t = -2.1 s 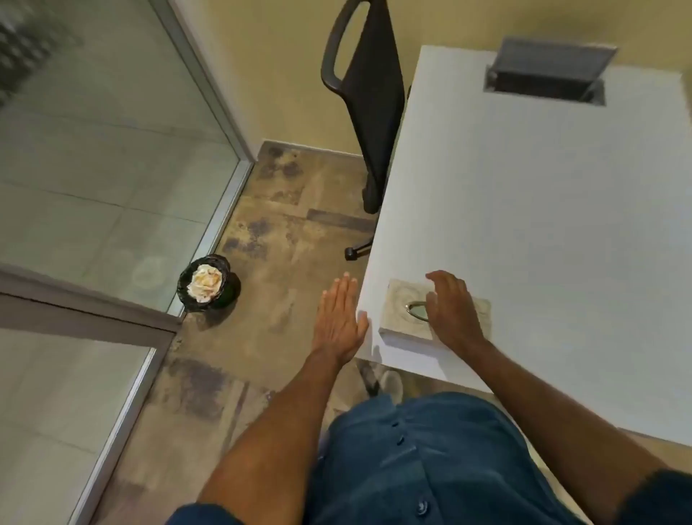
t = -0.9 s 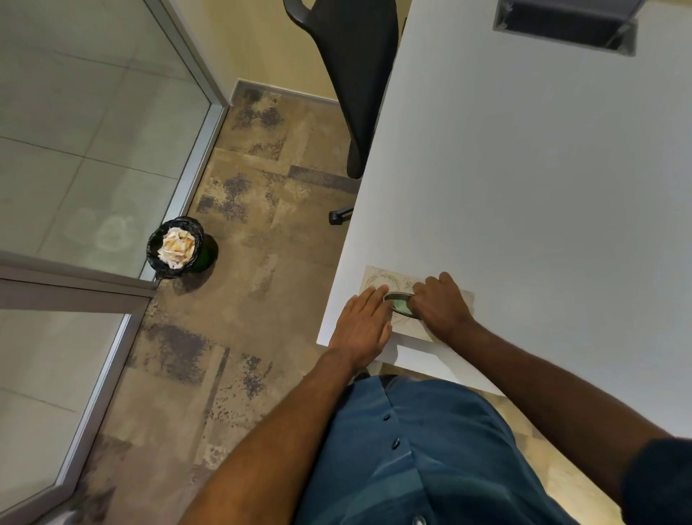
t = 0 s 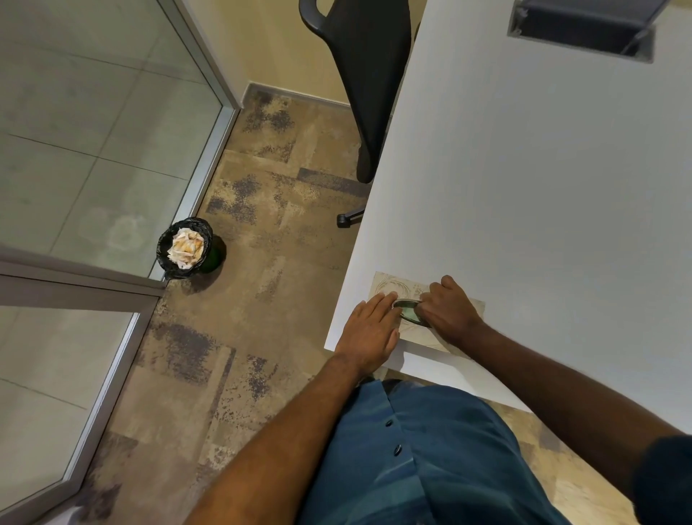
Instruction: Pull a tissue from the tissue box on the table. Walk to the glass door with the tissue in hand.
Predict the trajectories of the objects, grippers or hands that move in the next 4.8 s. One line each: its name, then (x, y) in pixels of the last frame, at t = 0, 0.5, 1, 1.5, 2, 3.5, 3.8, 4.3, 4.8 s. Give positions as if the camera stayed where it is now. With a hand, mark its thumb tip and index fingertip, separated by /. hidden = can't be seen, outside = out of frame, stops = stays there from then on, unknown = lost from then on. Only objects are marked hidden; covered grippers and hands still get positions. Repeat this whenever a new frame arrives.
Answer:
white paper tissue: hidden hidden (430, 314) (441, 292) (382, 278) outside outside outside outside
left hand: (397, 328)/(397, 304) (397, 328)/(397, 304) (398, 330)/(400, 305) (399, 318)/(401, 303) (360, 253)/(375, 262) outside outside outside outside
right hand: (423, 313)/(427, 306) (430, 320)/(430, 316) (433, 313)/(439, 314) (463, 275)/(461, 271) (391, 245)/(385, 242) outside outside outside outside

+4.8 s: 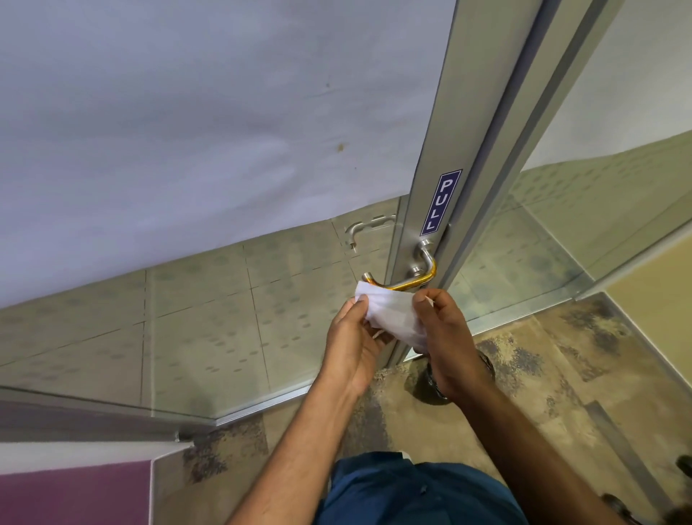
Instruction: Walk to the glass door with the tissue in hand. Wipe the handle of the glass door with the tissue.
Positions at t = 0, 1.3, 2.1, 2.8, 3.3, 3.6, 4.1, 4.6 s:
white paper tissue: (391, 313) hidden (370, 274) (377, 291) (364, 285) (372, 289) (368, 285) (382, 295)
left hand: (366, 299)/(380, 291) (349, 251)/(354, 232) (343, 164)/(353, 142) stops
right hand: (419, 290)/(410, 295) (366, 271)/(373, 295) (369, 272)/(384, 289) (383, 298)/(385, 292) (378, 290)/(370, 271) (392, 299)/(383, 280) (375, 290)/(382, 288) (389, 295)/(395, 283)

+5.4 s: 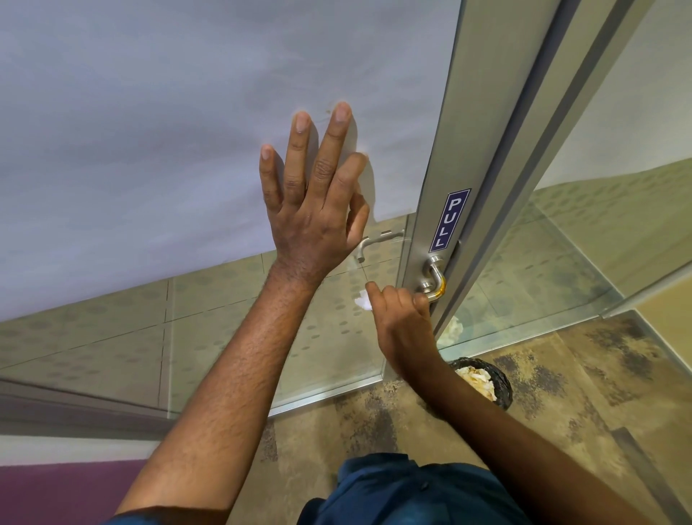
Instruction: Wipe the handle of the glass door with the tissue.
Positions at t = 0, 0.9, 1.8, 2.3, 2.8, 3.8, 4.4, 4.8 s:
white paper tissue: (365, 301) (398, 301) (429, 291) (425, 296) (433, 284) (430, 274) (429, 277) (434, 288)
right hand: (389, 307)/(377, 284) (400, 302)/(403, 305) (449, 300)/(442, 294) (430, 288)/(428, 286) (434, 284)/(428, 282) (433, 271)/(422, 279) (430, 263)/(424, 288) (440, 274)/(427, 274)

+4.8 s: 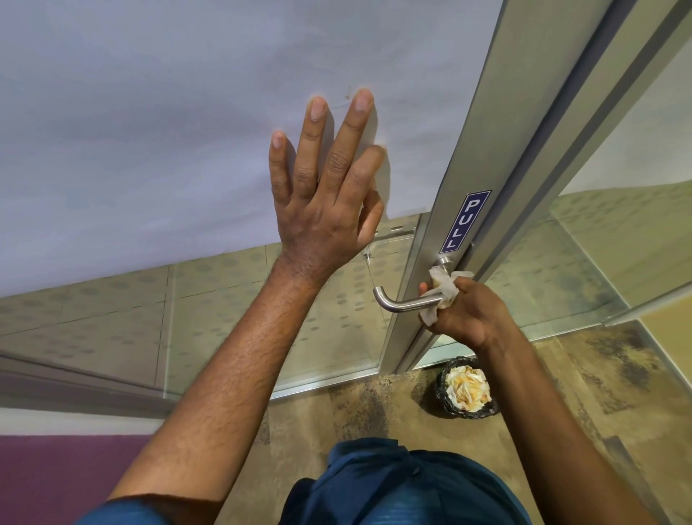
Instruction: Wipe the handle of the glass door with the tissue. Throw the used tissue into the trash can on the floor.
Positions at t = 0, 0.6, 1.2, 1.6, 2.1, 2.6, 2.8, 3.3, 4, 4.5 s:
white paper tissue: (441, 290) (437, 283) (449, 288) (443, 290) (439, 286) (435, 289) (415, 297) (500, 352) (561, 386) (538, 381)
left hand: (351, 177)/(366, 155) (352, 177)/(366, 155) (354, 178)/(368, 153) (354, 178)/(365, 154) (352, 177)/(366, 154) (354, 177)/(366, 155) (356, 185)/(368, 164) (428, 235)/(439, 224) (515, 372)/(518, 361) (483, 383)/(478, 372)
right hand: (449, 276)/(436, 275) (436, 272)/(424, 285) (446, 273)/(439, 277) (447, 276)/(439, 278) (438, 296)/(447, 279) (410, 315)/(411, 294) (422, 303)/(430, 293) (512, 350)/(504, 344) (564, 390)/(567, 390) (534, 386)/(538, 386)

